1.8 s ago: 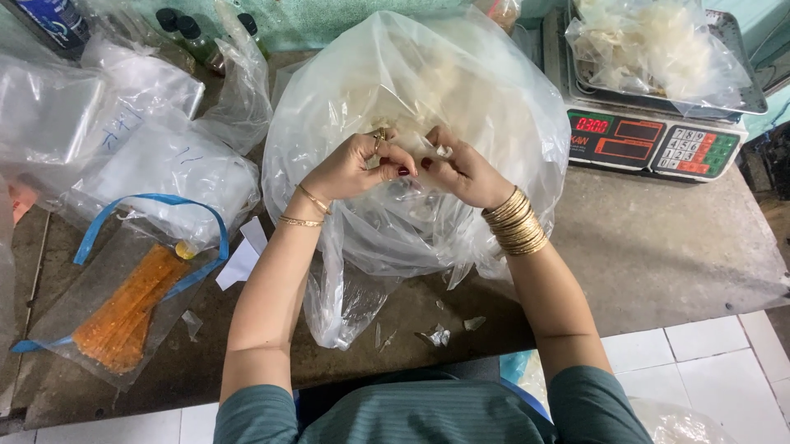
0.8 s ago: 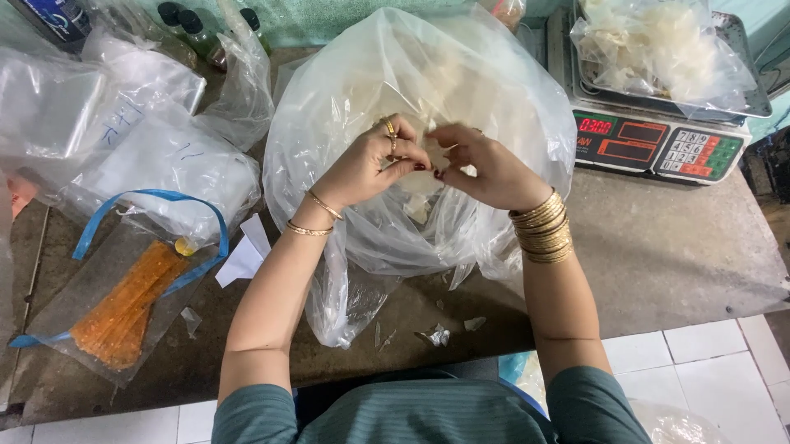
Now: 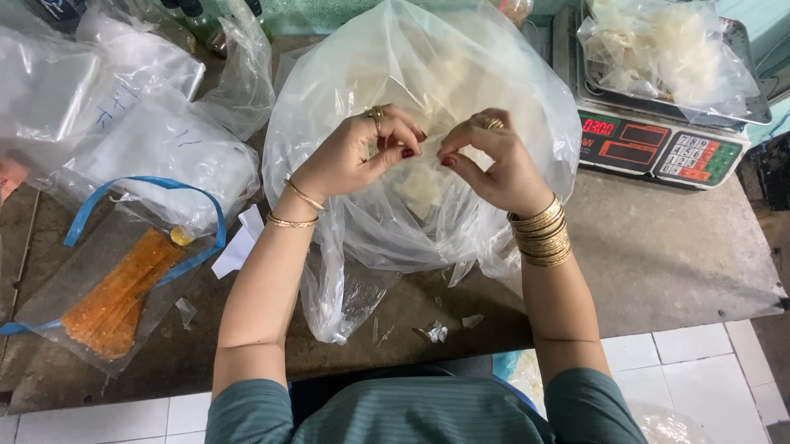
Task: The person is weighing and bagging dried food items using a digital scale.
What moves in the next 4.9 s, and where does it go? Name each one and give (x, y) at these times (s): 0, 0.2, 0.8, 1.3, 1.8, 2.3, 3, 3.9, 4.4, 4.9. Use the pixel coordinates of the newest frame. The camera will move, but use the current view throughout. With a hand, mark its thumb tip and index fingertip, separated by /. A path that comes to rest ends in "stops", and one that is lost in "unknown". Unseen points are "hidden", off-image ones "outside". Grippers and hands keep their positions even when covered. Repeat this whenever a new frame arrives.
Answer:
small clear plastic bag: (417, 183) (425, 185) outside (718, 89) (744, 82) stops
small clear plastic bag: hidden hidden (201, 164) (206, 167) (220, 174) (432, 205) (410, 229) (388, 230) (423, 197) (391, 212)
small pale dried food flake: hidden hidden hidden hidden hidden hidden hidden hidden (519, 160) (779, 124)
left hand: (414, 149)/(420, 153) (411, 146)/(420, 125) (218, 199)/(222, 198) (211, 177)/(203, 178) (241, 161)/(236, 157) (425, 173)/(427, 168) (418, 180)/(398, 181) (392, 190)/(400, 192) (435, 153)/(443, 149) (377, 163)/(384, 161)
right hand: (437, 162)/(434, 154) (449, 164)/(446, 158) outside (775, 105)/(780, 101) (430, 188)/(437, 166) (455, 161)/(458, 153) (430, 192)/(441, 186) (427, 196)/(413, 185) (534, 169)/(525, 157) outside

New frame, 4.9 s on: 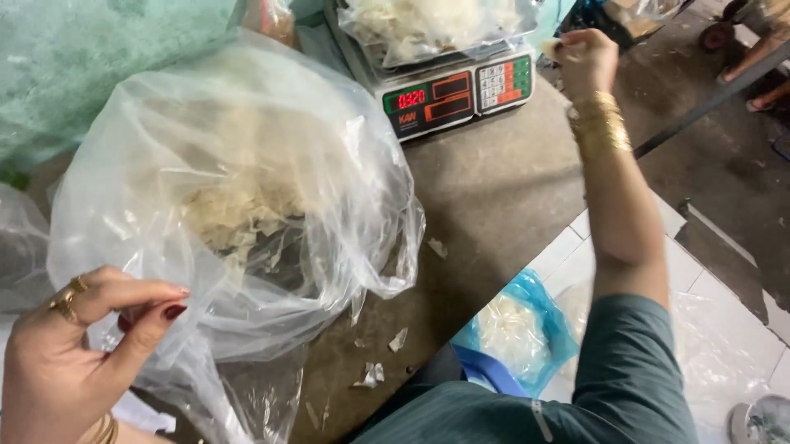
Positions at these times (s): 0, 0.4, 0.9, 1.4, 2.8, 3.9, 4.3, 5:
small clear plastic bag: (204, 358) (173, 359) (210, 332) (134, 352) (251, 310) (219, 334) (120, 401) (17, 407)
small pale dried food flake: (549, 48) (543, 30) hidden hidden hidden hidden hidden hidden
left hand: (173, 300)/(180, 293) (162, 308)/(173, 298) (183, 279)/(195, 271) (60, 272)/(63, 263) (191, 267)/(194, 267) (162, 264)/(172, 268) (89, 412)/(86, 411) outside
right hand: (562, 46)/(565, 41) (548, 28)/(547, 23) (434, 84)/(414, 85) (254, 193)/(221, 181) (268, 183)/(282, 162) (255, 216)/(275, 201) (261, 277)/(238, 247) (276, 214)/(274, 201)

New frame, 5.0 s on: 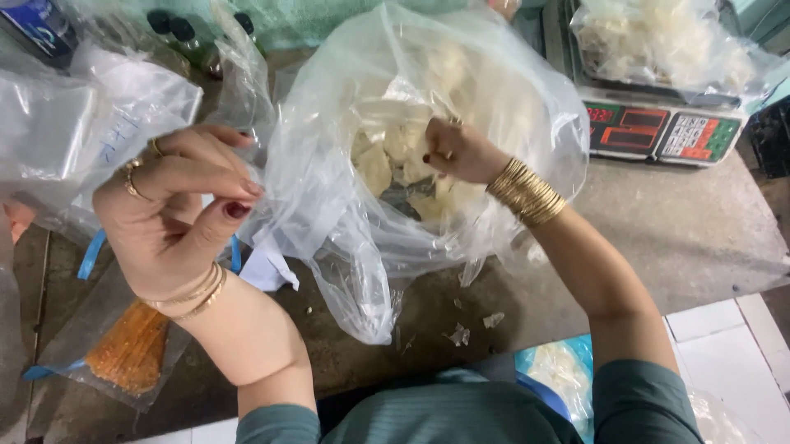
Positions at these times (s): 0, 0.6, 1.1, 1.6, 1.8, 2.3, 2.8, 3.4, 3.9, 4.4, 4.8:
small clear plastic bag: (294, 197) (255, 151) (281, 165) (276, 153) (312, 172) (316, 179) (305, 186) (297, 179) (316, 175) (400, 235) (349, 204)
left hand: (240, 193)/(243, 194) (206, 147)/(210, 144) (236, 148)/(235, 145) (245, 144)/(247, 138) (282, 139)/(285, 136) (302, 136)/(309, 136) (283, 133)/(289, 133) (263, 145)/(268, 138) (288, 135)/(296, 132) (416, 204)/(418, 206) (359, 156)/(368, 152)
right hand: (427, 159)/(433, 147) (402, 179)/(410, 192) (383, 187)/(376, 153) (375, 180)/(362, 170) (399, 156)/(397, 128) (416, 158)/(437, 151) (425, 177)/(427, 158) (397, 150)/(400, 149) (431, 158)/(426, 150) (435, 215)/(436, 199) (419, 211)/(424, 164)

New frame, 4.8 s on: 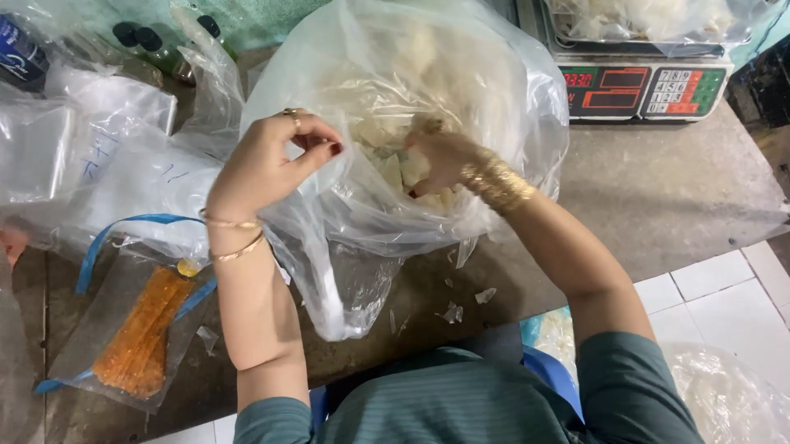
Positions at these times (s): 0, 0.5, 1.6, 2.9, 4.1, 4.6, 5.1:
small clear plastic bag: (327, 197) (302, 183) (300, 186) (307, 175) (357, 170) (360, 173) (392, 161)
handful of pale dried food flakes: hidden hidden hidden hidden (419, 124) (423, 114) (444, 92)
left hand: (331, 148)/(340, 142) (282, 137)/(289, 139) (294, 132)/(301, 135) (304, 121)/(312, 125) (364, 133)/(369, 131) (364, 135)/(373, 130) (405, 131)/(410, 128)
right hand: (407, 197)/(408, 149) (397, 162)/(431, 160) (375, 139)/(366, 133) (400, 128)/(408, 134) (406, 151)/(407, 149) (417, 125)/(439, 120) (431, 103)/(440, 91)

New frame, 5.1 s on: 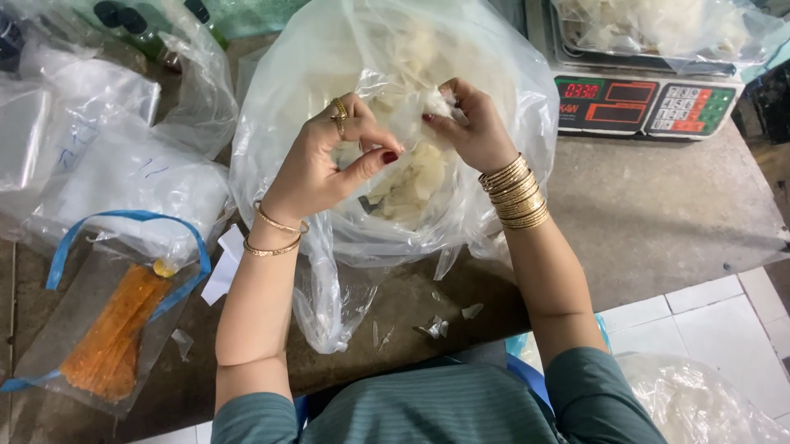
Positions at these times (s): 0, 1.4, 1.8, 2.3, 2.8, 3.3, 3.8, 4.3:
small clear plastic bag: (377, 185) (402, 199) (399, 205) (382, 184) (358, 174) (390, 198) (375, 179) (393, 193)
handful of pale dried food flakes: (439, 105) (427, 164) hidden hidden hidden hidden hidden hidden
left hand: (392, 154)/(397, 150) (418, 181)/(428, 180) (422, 181)/(432, 178) (383, 156)/(390, 150) (368, 150)/(373, 146) (401, 175)/(408, 168) (382, 157)/(388, 152) (402, 166)/(411, 161)
right hand: (425, 116)/(435, 103) (424, 159)/(421, 148) (449, 124)/(426, 115) (432, 128)/(423, 120) (448, 120)/(429, 115) (433, 141)/(415, 142) (431, 161)/(425, 145) (407, 168)/(408, 167)

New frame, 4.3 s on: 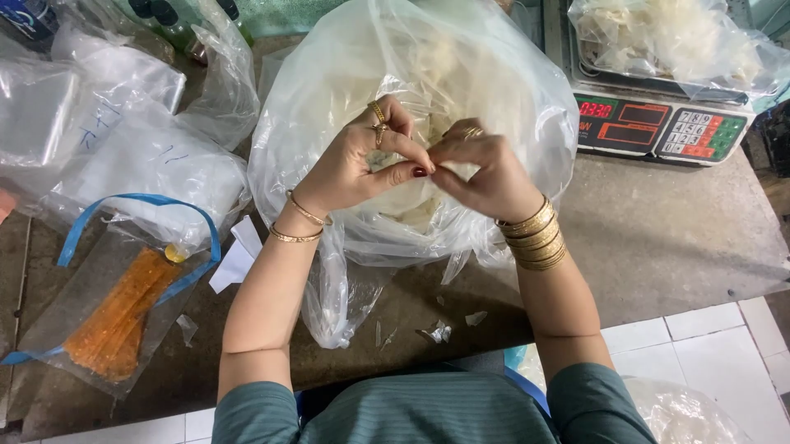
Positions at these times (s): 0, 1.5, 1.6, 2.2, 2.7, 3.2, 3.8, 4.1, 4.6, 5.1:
small clear plastic bag: (407, 197) (702, 51) stops
small clear plastic bag: hidden hidden (171, 158) (189, 178) (236, 208) (410, 231) (418, 233) (409, 263) (308, 181) (343, 201)
left hand: (424, 169)/(433, 166) (322, 126)/(306, 123) (275, 133)/(264, 136) (211, 191)/(202, 192) (259, 149)/(269, 147) (403, 166)/(417, 155) (409, 161)/(417, 167) (398, 205)/(386, 209) (278, 150)/(285, 144) (349, 140)/(348, 140)
right hand: (428, 172)/(428, 172) (706, 26)/(706, 27) (685, 78)/(672, 95) (601, 145)/(588, 158) (515, 166)/(535, 127) (446, 160)/(439, 153) (434, 185)/(431, 172) (442, 192)/(442, 180) (440, 160)/(432, 161) (463, 139)/(459, 134)

